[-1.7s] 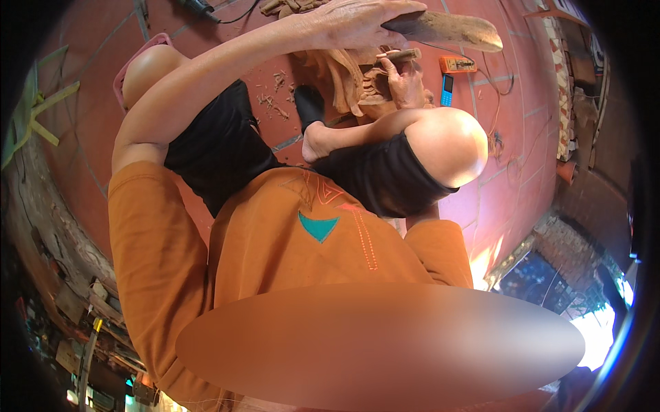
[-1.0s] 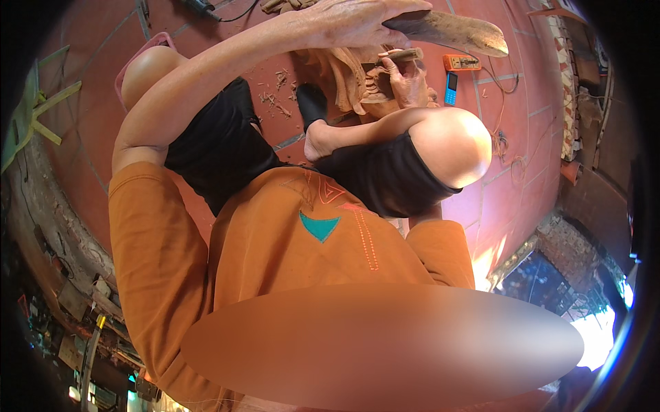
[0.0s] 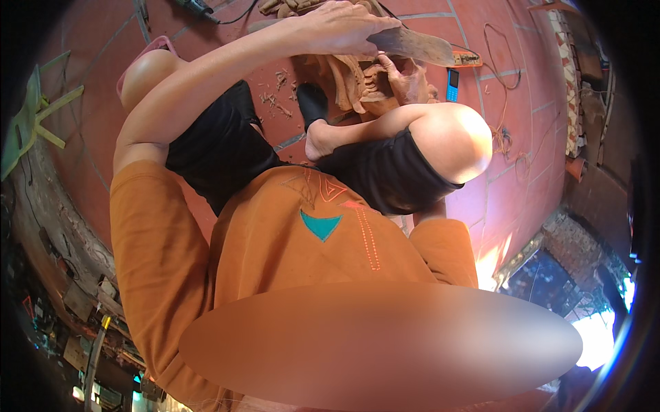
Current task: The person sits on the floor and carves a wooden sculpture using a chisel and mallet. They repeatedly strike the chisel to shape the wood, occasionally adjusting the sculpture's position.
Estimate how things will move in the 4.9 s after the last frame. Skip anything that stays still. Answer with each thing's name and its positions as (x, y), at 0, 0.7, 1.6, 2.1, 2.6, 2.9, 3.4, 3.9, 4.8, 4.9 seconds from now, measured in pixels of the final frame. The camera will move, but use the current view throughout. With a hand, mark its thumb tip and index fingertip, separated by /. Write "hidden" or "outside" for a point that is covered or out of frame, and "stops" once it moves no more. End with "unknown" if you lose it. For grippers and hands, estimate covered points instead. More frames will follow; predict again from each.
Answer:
long wooden mallet: (396, 41) (385, 8) outside outside (334, 1) (335, 10) (343, 15) (341, 18) outside outside
wooden-handled chisel: (398, 53) (398, 54) (358, 14) (352, 17) (353, 21) hidden hidden hidden (358, 32) (360, 33)
left hand: (376, 51)/(398, 15) (359, 22)/outside (315, 4)/outside (306, 10)/outside (312, 24)/outside (317, 28)/outside (320, 32)/outside (327, 33)/outside (335, 24)/outside (334, 22)/outside
right hand: (381, 54)/(384, 49) (375, 49)/(379, 44) (344, 26)/(351, 18) (338, 25)/(347, 17) (335, 28)/(344, 21) (337, 28)/(345, 21) (341, 31)/(346, 23) (345, 34)/(350, 27) (350, 38)/(353, 31) (351, 39)/(354, 31)

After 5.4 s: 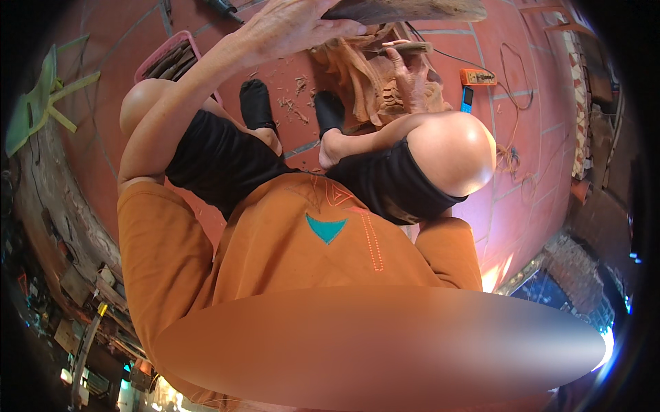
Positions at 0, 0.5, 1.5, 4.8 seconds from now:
long wooden mallet: (379, 8) (386, 16) (379, 25) (404, 73)
wooden-handled chisel: (405, 48) (391, 49) (399, 52) hidden
left hand: (355, 29)/outside (360, 37)/outside (354, 43)/outside (385, 79)/(418, 49)

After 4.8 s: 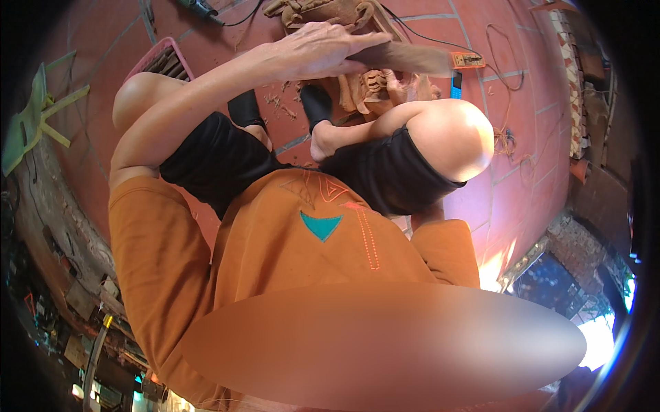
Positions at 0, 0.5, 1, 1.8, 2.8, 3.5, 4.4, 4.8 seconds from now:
long wooden mallet: (384, 56) (258, 34) (263, 22) outside outside outside outside outside
wooden-handled chisel: hidden hidden hidden (394, 4) (404, 13) hidden (405, 16) (408, 18)
left hand: (365, 64)/(395, 30) outside outside outside (373, 4)/outside (377, 12)/outside (381, 7)/outside (371, 13)/outside

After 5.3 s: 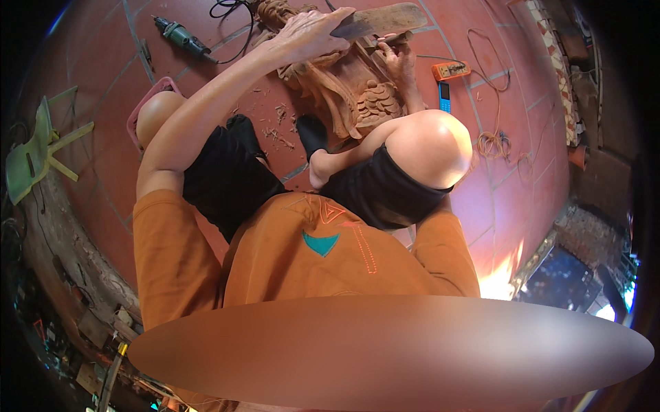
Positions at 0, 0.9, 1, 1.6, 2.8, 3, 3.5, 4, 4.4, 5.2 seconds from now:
long wooden mallet: (363, 24) (376, 23) (376, 23) (369, 32) (367, 29) (380, 33) (376, 46) (287, 29) (233, 50) (201, 103)
wooden-handled chisel: (392, 40) (387, 45) (387, 45) (394, 44) (407, 58) (402, 54) (410, 59) (417, 64) (414, 58) (402, 52)
left hand: (345, 43)/(350, 11) (358, 48)/(362, 9) (360, 47)/(365, 8) (356, 49)/(359, 17) (356, 48)/(358, 14) (363, 56)/(366, 20) (361, 63)/(365, 32) (302, 42)/(293, 19) (262, 23)/(262, 4) (212, 37)/(219, 31)
right hand: (378, 43)/(384, 37) (380, 48)/(387, 42) (380, 48)/(386, 42) (379, 47)/(386, 42) (397, 58)/(401, 54) (393, 57)/(398, 52) (393, 58)/(399, 53) (408, 63)/(406, 62) (405, 55)/(403, 56) (383, 50)/(385, 52)

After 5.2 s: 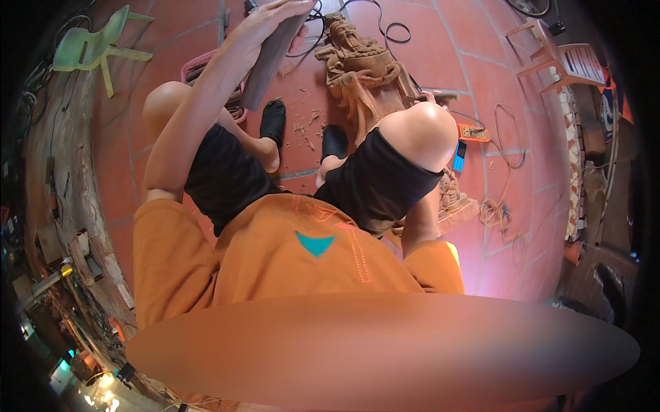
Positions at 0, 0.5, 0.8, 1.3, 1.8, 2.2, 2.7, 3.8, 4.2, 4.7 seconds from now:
long wooden mallet: (273, 49) (296, 50) (298, 72) (281, 54) (298, 57) (295, 56) (298, 56) (305, 53) (306, 49) (297, 56)
wooden-handled chisel: (433, 97) (445, 85) (454, 77) (371, 13) (359, 31) (377, 18) (365, 27) (340, 41) (340, 44) (353, 36)
left hand: (308, 6)/(310, 10) (311, 35)/(312, 39) (313, 61)/(310, 58) (298, 60)/(289, 57) (311, 66)/(301, 59) (308, 63)/(298, 55) (312, 65)/(301, 57) (315, 67)/(298, 51) (317, 61)/(299, 46) (311, 61)/(297, 51)
right hand: (418, 91)/(420, 94) (425, 107)/(425, 109) (447, 73)/(445, 71) (362, 18)/(364, 12) (357, 39)/(355, 31) (371, 25)/(370, 18) (362, 35)/(358, 26) (342, 52)/(344, 41) (343, 55)/(339, 38) (351, 44)/(348, 33)

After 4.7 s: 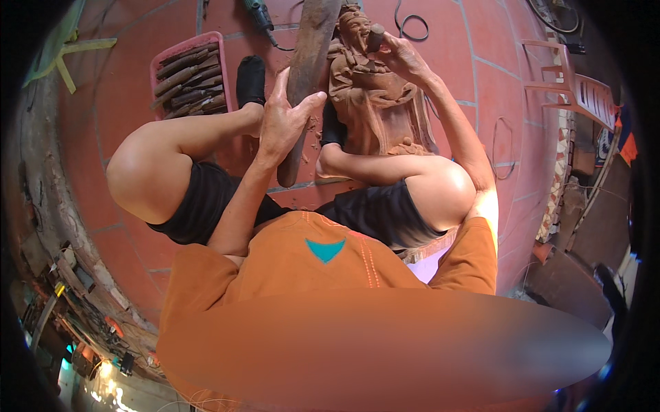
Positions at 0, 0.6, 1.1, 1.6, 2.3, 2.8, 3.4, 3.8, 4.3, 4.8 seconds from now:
long wooden mallet: (305, 80) (303, 86) (297, 81) (321, 82) (323, 78) (330, 82) (335, 79) (340, 74) (315, 56) (391, 14)
wooden-handled chisel: (373, 43) (337, 50) (341, 47) (355, 49) (365, 44) (365, 47) (375, 43) (372, 45) (387, 42) (393, 45)
left hand: (324, 94)/(304, 69) (320, 97)/(304, 81) (316, 94)/(302, 82) (333, 103)/(313, 72) (340, 102)/(319, 71) (342, 106)/(322, 77) (351, 104)/(330, 66) (352, 107)/(332, 71) (334, 90)/(318, 50) (368, 47)/outside
right hand: (368, 53)/(367, 37) (338, 61)/(334, 43) (346, 60)/(345, 45) (352, 59)/(348, 39) (366, 55)/(360, 38) (360, 59)/(358, 38) (369, 56)/(369, 39) (367, 57)/(367, 44) (380, 52)/(381, 40) (385, 58)/(382, 47)

